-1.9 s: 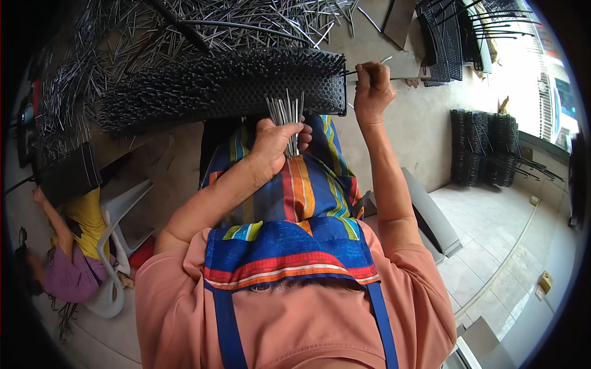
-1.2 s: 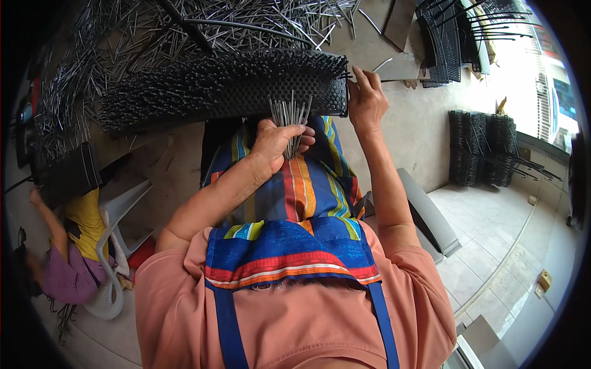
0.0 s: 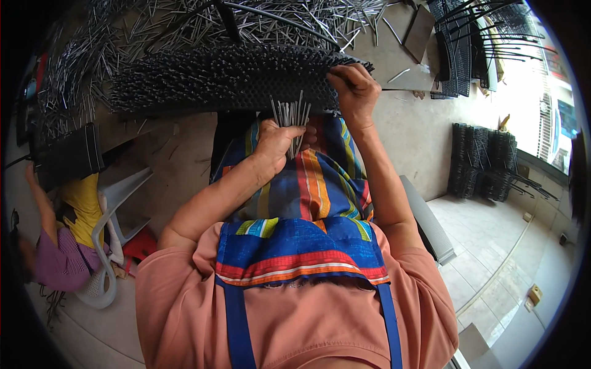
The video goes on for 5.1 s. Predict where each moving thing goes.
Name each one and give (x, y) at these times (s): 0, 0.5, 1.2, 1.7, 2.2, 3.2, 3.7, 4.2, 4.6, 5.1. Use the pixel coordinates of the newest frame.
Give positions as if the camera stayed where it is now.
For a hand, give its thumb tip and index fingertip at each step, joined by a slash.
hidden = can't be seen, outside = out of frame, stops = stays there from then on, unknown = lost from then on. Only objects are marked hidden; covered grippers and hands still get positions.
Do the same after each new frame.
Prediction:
bundle of thin metal rods: (292, 122) (295, 121) (295, 121) (294, 120) (295, 119) (299, 128) (297, 123) (299, 121) (304, 125) (307, 117)
left hand: (305, 129)/(308, 122) (310, 124)/(311, 118) (308, 125)/(311, 118) (306, 124)/(310, 118) (310, 122)/(313, 116) (312, 134)/(317, 126) (311, 127)/(314, 120) (315, 122)/(317, 120) (316, 131)/(320, 123) (319, 120)/(321, 113)
right hand: (336, 75)/(336, 71) (333, 69)/(335, 63) (322, 79)/(324, 72) (327, 81)/(327, 76) (335, 88)/(339, 86) (355, 76)/(354, 73) (347, 75)/(350, 71) (346, 93)/(348, 98) (356, 77)/(360, 73) (354, 75)/(354, 68)

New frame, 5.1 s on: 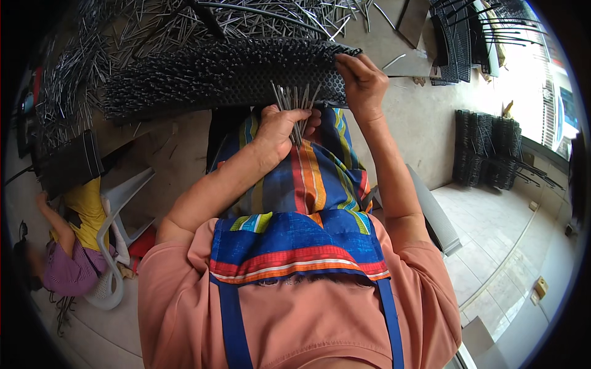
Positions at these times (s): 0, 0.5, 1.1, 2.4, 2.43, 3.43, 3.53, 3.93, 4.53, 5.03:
bundle of thin metal rods: (296, 110) (302, 106) (296, 124) (287, 131) (286, 130) (300, 115) (306, 114) (292, 127) (292, 125) (277, 129)
left hand: (310, 111)/(311, 105) (316, 109)/(317, 100) (308, 122)/(311, 119) (297, 133)/(303, 130) (297, 132)/(304, 128) (312, 116)/(316, 111) (319, 114)/(323, 108) (303, 121)/(309, 122) (306, 127)/(313, 120) (287, 129)/(295, 129)
right hand: (343, 64)/(343, 56) (347, 68)/(342, 55) (371, 67)/(373, 67) (380, 67)/(381, 66) (379, 66)/(380, 66) (361, 73)/(362, 71) (349, 84)/(350, 83) (384, 71)/(385, 71) (332, 104)/(332, 97) (339, 74)/(337, 73)

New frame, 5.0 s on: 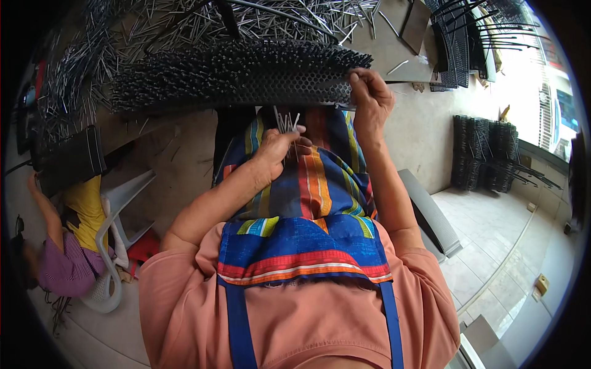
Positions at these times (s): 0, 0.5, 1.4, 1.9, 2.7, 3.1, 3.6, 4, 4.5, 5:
bundle of thin metal rods: (288, 129) (283, 120) (268, 120) (259, 118) (262, 123) (265, 122) (269, 126) (270, 121) (275, 117) (277, 116)
left hand: (298, 129)/(305, 129) (293, 118)/(302, 117) (279, 118)/(291, 118) (268, 124)/(274, 116) (270, 123)/(273, 115) (274, 115)/(278, 109) (275, 126)/(280, 116) (277, 120)/(278, 112) (281, 111)/(285, 105) (281, 114)/(287, 107)
right hand: (352, 76)/(349, 75) (328, 66)/(329, 61) (290, 100)/(292, 103) (282, 62)/(282, 57) (268, 66)/(270, 60) (276, 95)/(278, 96) (286, 66)/(289, 62) (284, 68)/(286, 63) (292, 84)/(294, 86) (303, 63)/(304, 59)

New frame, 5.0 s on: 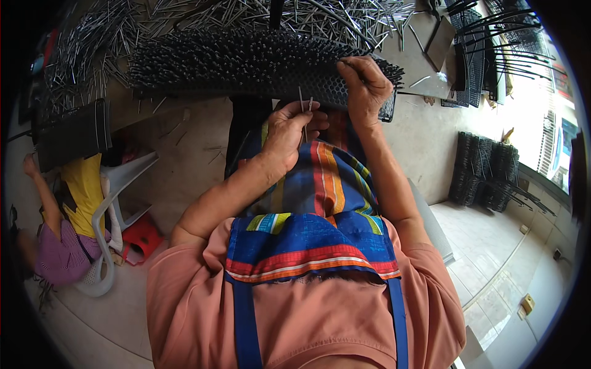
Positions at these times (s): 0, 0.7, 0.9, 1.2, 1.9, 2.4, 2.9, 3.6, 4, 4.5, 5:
black mesh rack with hook handle: (268, 63) (268, 63) (268, 63) (268, 63) (268, 63) (267, 64) (265, 68) (264, 68) (281, 71) (287, 72) (280, 64)
bundle of thin metal rods: (306, 113) (314, 110) (321, 121) hidden hidden hidden hidden hidden hidden hidden hidden
left hand: (310, 112)/(317, 106) (320, 109)/(330, 105) (330, 115)/(341, 118) (321, 112)/(326, 115) (300, 121)/(305, 119) (227, 94)/(231, 93) (224, 88)/(236, 90) outside outside outside outside
right hand: (341, 66)/(344, 63) (321, 97)/(323, 93) (332, 90)/(331, 92) (364, 69)/(366, 69) (351, 73)/(353, 73) (343, 73)/(346, 67) (348, 91)/(351, 87) (346, 89)/(349, 84) (343, 98)/(347, 89) (343, 104)/(344, 93) (383, 64)/(390, 60)

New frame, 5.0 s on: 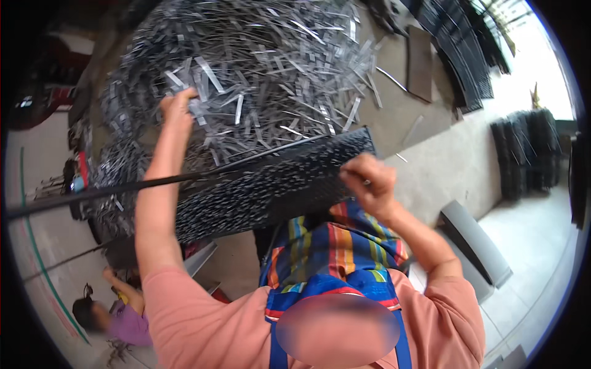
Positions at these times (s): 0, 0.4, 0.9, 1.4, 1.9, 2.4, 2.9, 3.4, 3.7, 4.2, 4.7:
black mesh rack with hook handle: (268, 189) (268, 189) (268, 189) (268, 189) (268, 189) (268, 189) (268, 189) (267, 175) (268, 170) (265, 187) (265, 187)
thick bundle of thin metal rods: (189, 92) (198, 64) (190, 70) (216, 41) (272, 88) (144, 134) (274, 275) (293, 246) (299, 242) (313, 238) (317, 236)
left hand: (197, 91)/(192, 88) (207, 53)/(199, 52) (191, 49)/(190, 51) (241, 44)/(228, 39) (272, 110)/(277, 90) (163, 136)/(159, 133) (290, 283)/(288, 261) (308, 256)/(309, 245) (313, 250)/(313, 240) (326, 249)/(323, 231) (328, 247)/(326, 227)
right hand: (340, 174)/(344, 167) (226, 95)/(232, 61) (257, 106)/(255, 85) (240, 43)/(236, 61) (284, 35)/(272, 42) (284, 114)/(282, 107) (255, 268)/(244, 254) (378, 175)/(388, 164) (368, 167)/(377, 163) (330, 225)/(331, 221) (331, 220)/(336, 223)

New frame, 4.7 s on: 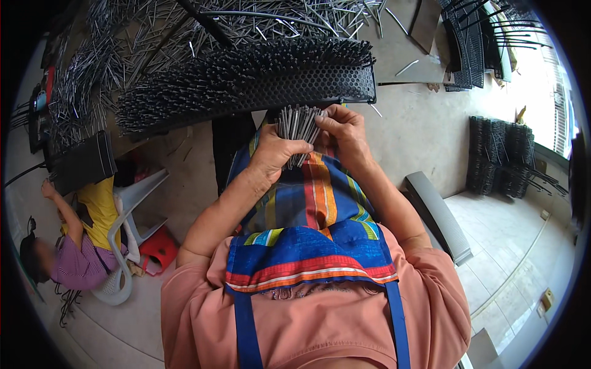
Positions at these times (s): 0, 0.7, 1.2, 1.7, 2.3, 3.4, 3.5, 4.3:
thick bundle of thin metal rods: (298, 133) (294, 126) (301, 127) (302, 125) (296, 122) (291, 124) (291, 124) (282, 123)
left hand: (310, 148)/(311, 125) (309, 135)/(309, 122) (315, 138)/(315, 125) (317, 136)/(316, 126) (312, 134)/(311, 117) (306, 132)/(303, 119) (306, 133)/(303, 119) (301, 129)/(299, 119)
right hand: (318, 117)/(323, 121) (362, 65)/(360, 62) (354, 78)/(352, 72) (334, 60)/(333, 55) (330, 61)/(331, 57) (320, 67)/(319, 62) (319, 67)/(318, 61) (333, 82)/(334, 83)

